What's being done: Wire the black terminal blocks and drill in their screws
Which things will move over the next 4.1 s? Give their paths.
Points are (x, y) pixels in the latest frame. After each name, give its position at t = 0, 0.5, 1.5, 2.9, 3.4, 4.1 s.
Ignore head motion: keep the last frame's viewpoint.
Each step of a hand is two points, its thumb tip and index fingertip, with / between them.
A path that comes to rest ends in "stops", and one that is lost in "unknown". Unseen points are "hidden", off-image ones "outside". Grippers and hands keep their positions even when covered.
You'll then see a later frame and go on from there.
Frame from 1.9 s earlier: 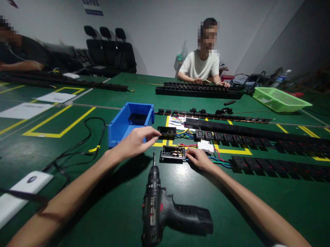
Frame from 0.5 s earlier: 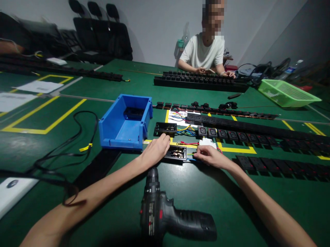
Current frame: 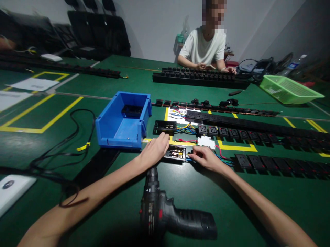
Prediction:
green and blue wires: (223, 161) (223, 161) (225, 162) (224, 161) (230, 165) (231, 167)
left hand: (169, 141)/(168, 142) (175, 148)/(178, 147) (177, 155)/(183, 156) (179, 153)/(180, 153) (180, 153)/(180, 155) (181, 155)/(181, 157)

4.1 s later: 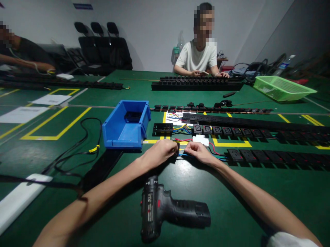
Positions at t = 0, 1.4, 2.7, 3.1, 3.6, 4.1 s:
green and blue wires: (219, 157) (212, 153) (210, 152) (209, 154) (202, 156) (202, 156)
left hand: (176, 151)/(176, 153) (171, 158)/(174, 153) (175, 159)/(173, 152) stops
right hand: (185, 150)/(188, 153) (182, 151)/(186, 154) (182, 151)/(184, 155) (182, 151)/(182, 153) (176, 167)/(171, 165) (160, 221)/(157, 212)

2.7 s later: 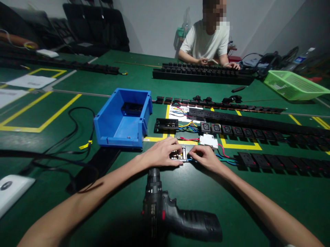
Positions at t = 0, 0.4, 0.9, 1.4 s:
green and blue wires: (225, 159) (225, 162) (219, 165) (219, 165)
right hand: (189, 153)/(191, 157) (190, 154)/(189, 155) (185, 175)/(179, 172) (167, 242)/(164, 230)

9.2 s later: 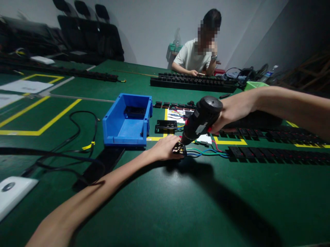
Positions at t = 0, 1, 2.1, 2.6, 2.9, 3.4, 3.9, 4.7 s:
black cordless drill: (210, 117) (205, 117) (199, 176) (197, 206) (179, 195) (162, 190) (165, 187) (165, 187)

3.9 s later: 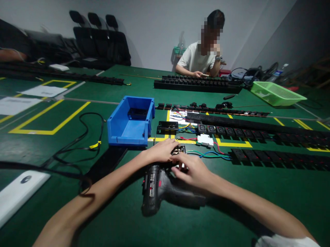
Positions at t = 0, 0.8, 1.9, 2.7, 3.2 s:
left hand: (181, 158)/(181, 147) (183, 158)/(182, 146) (155, 134)/(147, 134) (155, 138)/(143, 138) (154, 141)/(145, 140)
right hand: (174, 170)/(170, 159) (184, 157)/(182, 145) stops

